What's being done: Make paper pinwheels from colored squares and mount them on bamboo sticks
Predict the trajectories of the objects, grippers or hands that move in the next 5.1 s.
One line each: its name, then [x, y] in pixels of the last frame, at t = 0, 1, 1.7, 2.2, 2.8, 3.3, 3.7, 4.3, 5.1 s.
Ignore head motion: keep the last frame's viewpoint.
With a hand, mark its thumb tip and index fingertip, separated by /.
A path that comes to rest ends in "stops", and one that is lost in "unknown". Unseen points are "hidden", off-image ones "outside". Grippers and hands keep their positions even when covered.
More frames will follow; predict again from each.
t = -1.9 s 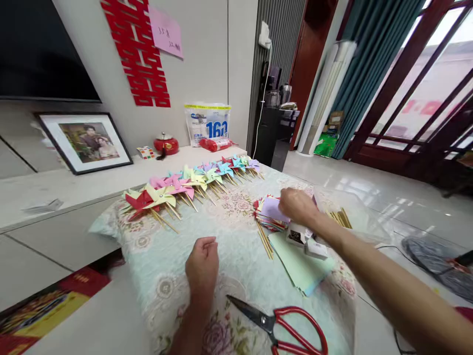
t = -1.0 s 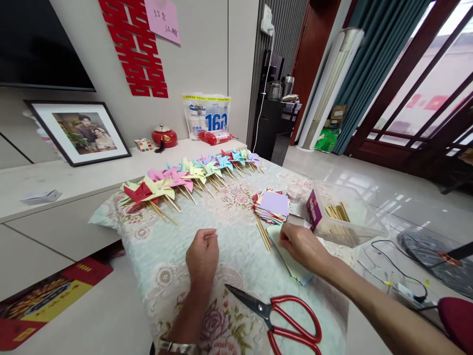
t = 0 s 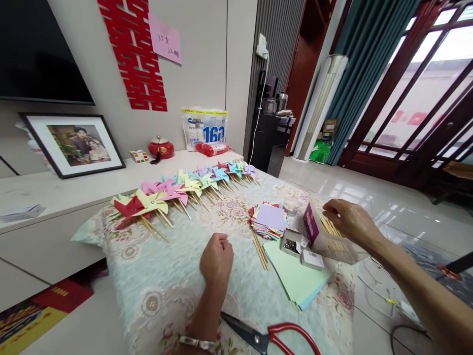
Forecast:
lavender paper square: [271, 217] [266, 214] [267, 210] [234, 234] [232, 236] [232, 246] stops
left hand: [222, 242]/[225, 237] [223, 242]/[225, 237] [222, 242]/[226, 238] [213, 236]/[216, 233] [225, 242]/[220, 225] [226, 253]/[227, 254] [225, 246]/[226, 248] [224, 246]/[223, 242] [225, 248]/[224, 244]
right hand: [326, 211]/[324, 214] [270, 224]/[274, 223] [282, 210]/[277, 211] [245, 231]/[246, 234] [250, 236]/[242, 235] [242, 252]/[236, 240] [243, 245]/[239, 236] [245, 244]/[242, 239] [244, 247]/[240, 247]

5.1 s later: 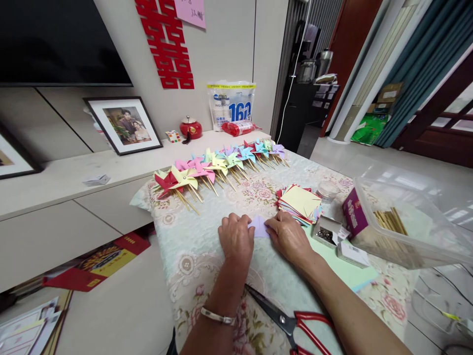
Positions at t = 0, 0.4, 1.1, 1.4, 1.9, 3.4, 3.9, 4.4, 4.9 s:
lavender paper square: [258, 227] [259, 225] [258, 226] [257, 226] [258, 227] [264, 223] [267, 228] [264, 228] [260, 226]
left hand: [250, 227]/[250, 223] [254, 229]/[252, 229] [251, 233]/[250, 229] [250, 235]/[250, 228] [251, 237]/[248, 226] [265, 223]/[248, 210] [266, 227]/[261, 221] [263, 225]/[257, 222] [259, 225]/[254, 223]
right hand: [270, 229]/[266, 228] [269, 229]/[263, 231] [263, 233]/[263, 229] [268, 234]/[262, 228] [268, 233]/[266, 215] [265, 226]/[268, 207] [268, 221]/[269, 209] [271, 220]/[268, 207] [269, 228]/[259, 227]

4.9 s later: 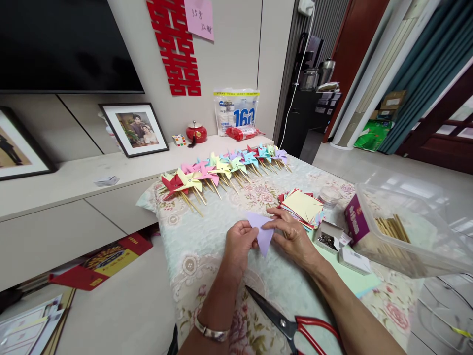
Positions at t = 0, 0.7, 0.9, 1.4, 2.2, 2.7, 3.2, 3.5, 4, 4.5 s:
lavender paper square: [262, 229] [262, 227] [262, 227] [264, 228] [261, 237] [256, 235] stops
left hand: [261, 228]/[256, 226] [269, 238]/[264, 226] [266, 242]/[264, 228] [263, 235]/[262, 229] [254, 233]/[255, 227] [251, 235]/[250, 229] [256, 243]/[252, 229] stops
right hand: [271, 231]/[262, 230] [270, 230]/[271, 234] [271, 231]/[271, 234] [270, 233]/[270, 236] [269, 234]/[264, 228] [266, 241]/[262, 245] [266, 241]/[262, 243] [266, 241]/[261, 242] [268, 240]/[261, 241] [266, 234]/[261, 225]

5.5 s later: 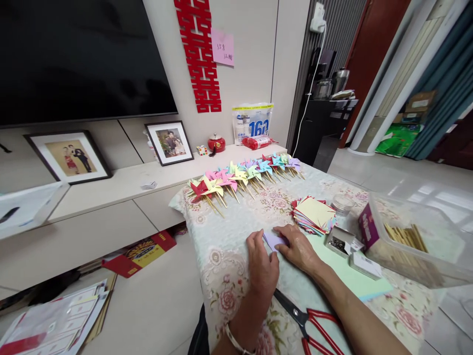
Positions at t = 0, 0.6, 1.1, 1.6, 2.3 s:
lavender paper square: [272, 240] [272, 244] [280, 268] outside [270, 323]
left hand: [270, 254]/[265, 230] [255, 263]/[252, 248] [269, 276]/[266, 261] outside [273, 322]/[271, 311]
right hand: [279, 245]/[273, 230] [278, 251]/[271, 232] [285, 280]/[275, 247] outside/[283, 309] outside/[312, 327]

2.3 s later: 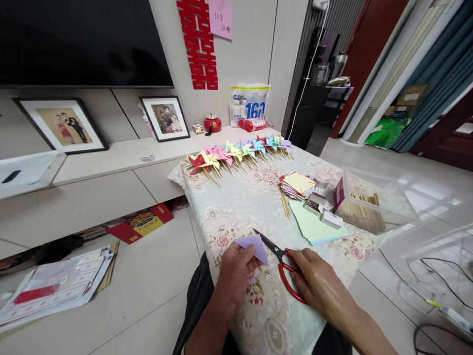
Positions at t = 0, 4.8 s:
lavender paper square: [253, 247] [251, 258]
left hand: [256, 244]/[255, 241] [249, 251]/[251, 252]

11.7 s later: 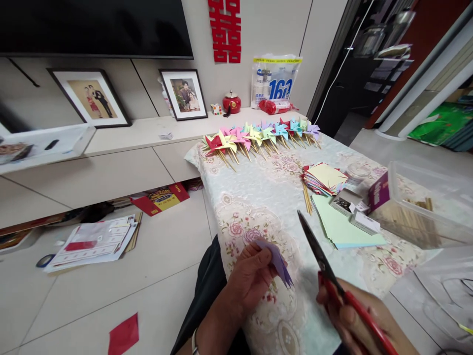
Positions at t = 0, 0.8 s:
lavender paper square: [276, 259] [292, 277]
left hand: [271, 251]/[269, 249] [293, 268]/[286, 267]

